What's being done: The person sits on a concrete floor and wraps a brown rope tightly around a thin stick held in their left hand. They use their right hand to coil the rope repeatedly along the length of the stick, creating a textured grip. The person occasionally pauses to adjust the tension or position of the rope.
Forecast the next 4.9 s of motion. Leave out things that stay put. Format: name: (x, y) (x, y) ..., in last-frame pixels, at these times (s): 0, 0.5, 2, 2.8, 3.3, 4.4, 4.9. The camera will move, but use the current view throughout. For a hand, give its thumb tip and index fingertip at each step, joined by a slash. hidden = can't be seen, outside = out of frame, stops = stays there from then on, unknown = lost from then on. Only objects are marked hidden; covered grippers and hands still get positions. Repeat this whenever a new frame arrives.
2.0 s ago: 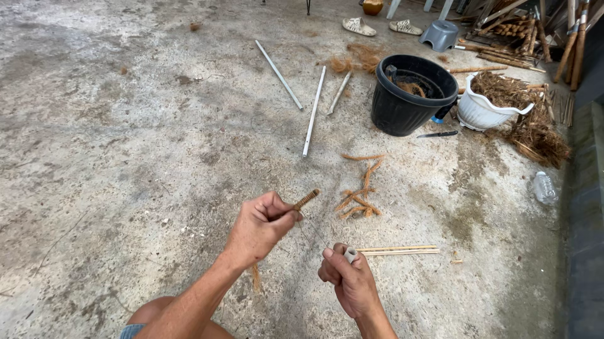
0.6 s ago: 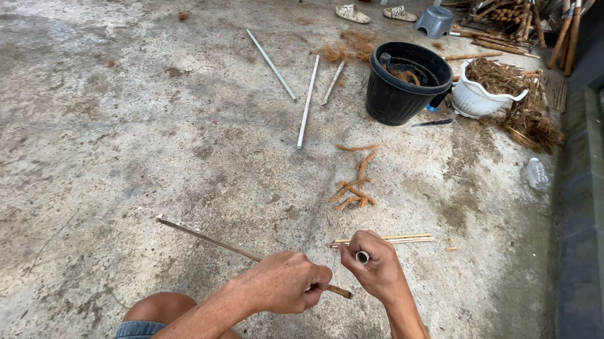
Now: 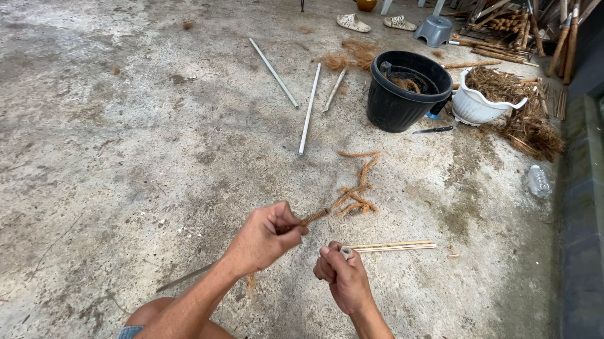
thin stick wrapped with brown fiber: (304, 222) (290, 220) (303, 208) (242, 252) (306, 276) (314, 229) (233, 269)
short white plastic tube: (346, 252) (307, 290) (345, 254) (329, 286) (361, 252) (351, 268) (341, 308)
left hand: (301, 233)/(292, 235) (292, 227)/(287, 232) (297, 218)/(296, 220) (295, 276)/(298, 277) (317, 288)/(314, 287) (308, 237)/(303, 238) (312, 269)/(310, 272)
right hand: (325, 250)/(340, 265) (292, 281)/(311, 297) (321, 248)/(332, 266) (324, 273)/(331, 280) (334, 255)/(351, 266) (324, 260)/(344, 277) (326, 276)/(342, 291)

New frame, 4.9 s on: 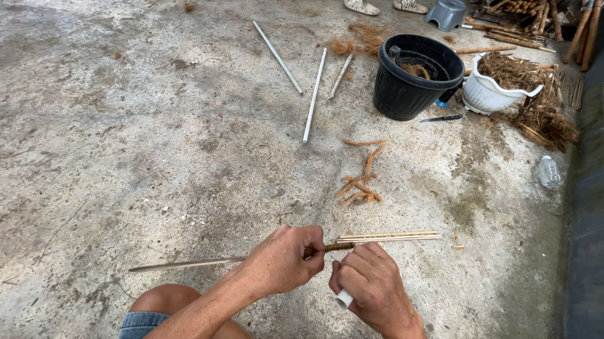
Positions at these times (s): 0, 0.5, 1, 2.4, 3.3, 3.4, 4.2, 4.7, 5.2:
thin stick wrapped with brown fiber: (238, 259) (238, 259) (241, 263) (329, 238) (340, 229) (342, 229) (335, 257) (344, 260) (352, 271)
short white plastic tube: (345, 299) (358, 299) (354, 305) (365, 253) (372, 253) (375, 252) (386, 254) (394, 252) (397, 251)
left hand: (317, 259)/(314, 263) (318, 274)/(315, 278) (321, 269)/(320, 274) (330, 247)/(321, 251) (336, 238)/(332, 237) (336, 240)/(333, 238) (341, 236)/(351, 246) (346, 251)/(360, 256) (343, 257)/(365, 257)
right hand: (330, 267)/(347, 282) (335, 269)/(357, 283) (340, 277)/(356, 289) (343, 255)/(355, 269) (350, 235)/(339, 226) (349, 235)/(338, 229) (354, 238)/(344, 235) (368, 241)/(357, 248) (375, 241)/(366, 236)

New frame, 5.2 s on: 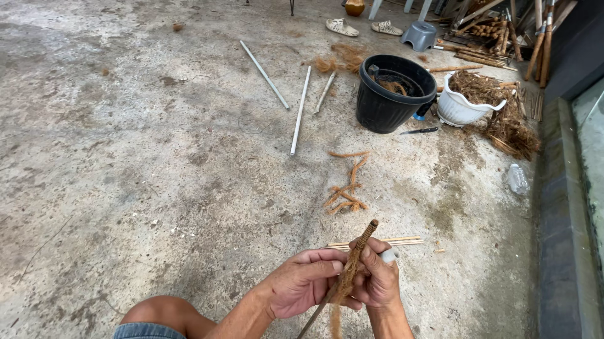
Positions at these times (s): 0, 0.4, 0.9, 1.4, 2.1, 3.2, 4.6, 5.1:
thin stick wrapped with brown fiber: (345, 277) (342, 262) (344, 250) (338, 237) (354, 196) (336, 218) (337, 206) (333, 218)
short white plastic tube: (388, 256) (387, 258) (389, 254) (386, 238) (393, 196) (378, 214) (371, 227) (377, 221)
left hand: (337, 263)/(358, 262) (348, 273)/(351, 266) (348, 262)/(347, 259) (336, 236)/(346, 241) (350, 203)/(347, 199) (335, 205)/(335, 207) (330, 220)/(332, 214) (323, 205)/(339, 212)
right hand: (366, 248)/(358, 243) (363, 251)/(353, 245) (364, 241)/(354, 234) (361, 223)/(348, 219) (369, 183)/(360, 178) (355, 201)/(345, 197) (343, 214)/(337, 200) (348, 207)/(341, 200)

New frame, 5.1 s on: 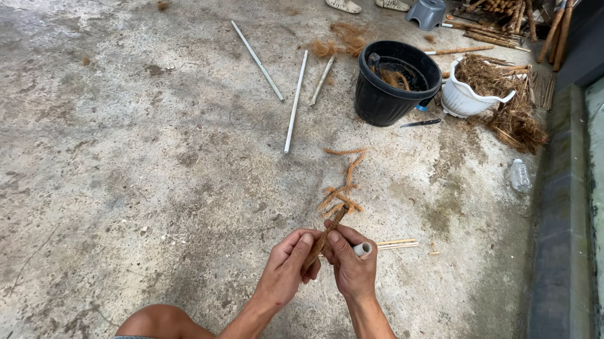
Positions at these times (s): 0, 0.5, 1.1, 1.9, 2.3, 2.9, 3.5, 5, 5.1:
thin stick wrapped with brown fiber: (318, 247) (318, 258) (322, 248) (330, 246) (339, 240) (337, 234) (341, 231) (341, 226) (340, 226)
short white plastic tube: (362, 250) (360, 249) (371, 244) (383, 240) (391, 236) (380, 235) (380, 235) (376, 239) (376, 239)
left hand: (308, 236)/(325, 240) (318, 242)/(329, 244) (307, 264)/(314, 237) (303, 271)/(308, 262) (274, 260)/(277, 257) (338, 253)/(340, 247) (326, 296)/(327, 288) (340, 244)/(338, 230) (339, 242)/(333, 226)
right hand: (334, 235)/(327, 225) (333, 238)/(325, 228) (346, 232)/(336, 222) (358, 227)/(349, 217) (366, 220)/(358, 210) (357, 222)/(349, 213) (355, 221)/(350, 214) (349, 226)/(342, 218) (349, 226)/(343, 218)

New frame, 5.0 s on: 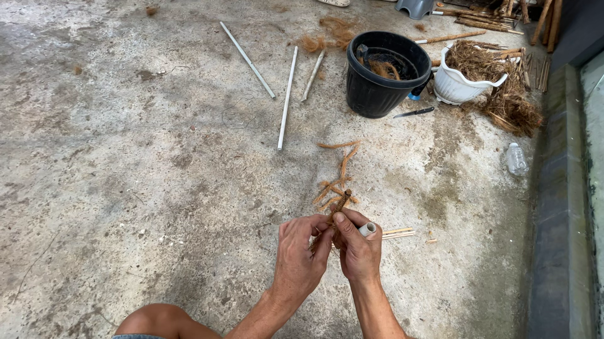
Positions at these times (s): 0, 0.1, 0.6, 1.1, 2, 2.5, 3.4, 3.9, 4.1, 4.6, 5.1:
thin stick wrapped with brown fiber: (332, 218) (331, 218) (327, 220) (326, 219) (328, 228) (328, 235) (326, 244) (323, 234) stops
short white plastic tube: (367, 230) (367, 230) (365, 231) (361, 232) (365, 243) (367, 251) (370, 252) (362, 248) (361, 250) (353, 255) (360, 252)
left hand: (331, 236)/(329, 222) (330, 234)/(324, 218) (328, 228)/(321, 209) (325, 230)/(325, 224) (324, 240)/(328, 234) (322, 245)/(328, 238) (315, 246)/(323, 238) (318, 242)/(322, 232) (316, 241)/(320, 232) (314, 240)/(317, 233) (318, 241)/(320, 238)
right hand: (340, 218)/(334, 211) (340, 218)/(334, 210) (338, 220)/(331, 212) (335, 222)/(327, 216) (332, 237)/(334, 222) (336, 240)/(334, 222) (335, 239)/(337, 226) (334, 237)/(333, 221) (334, 256)/(334, 220) (318, 255)/(331, 219) (334, 247)/(333, 225)

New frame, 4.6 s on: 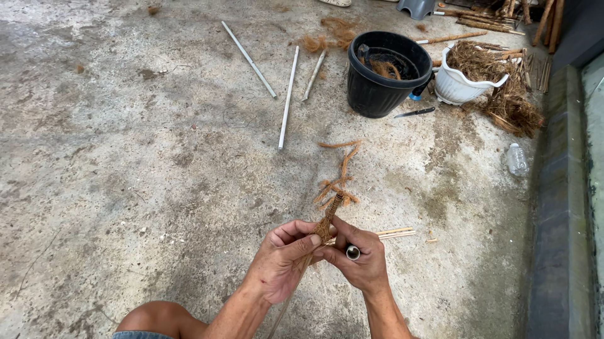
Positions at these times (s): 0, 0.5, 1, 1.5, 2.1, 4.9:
thin stick wrapped with brown fiber: (322, 232) (322, 233) (322, 230) (324, 226) (326, 222) (302, 223)
left hand: (314, 238)/(317, 230) (318, 239)/(320, 235) (318, 242)/(319, 217) (313, 244)/(320, 232) (314, 237)/(317, 222) (296, 228)/(296, 221)
right hand: (318, 252)/(331, 217) (334, 244)/(333, 222) (333, 240)/(331, 218) (331, 237)/(328, 220) (331, 225)/(327, 224) unknown

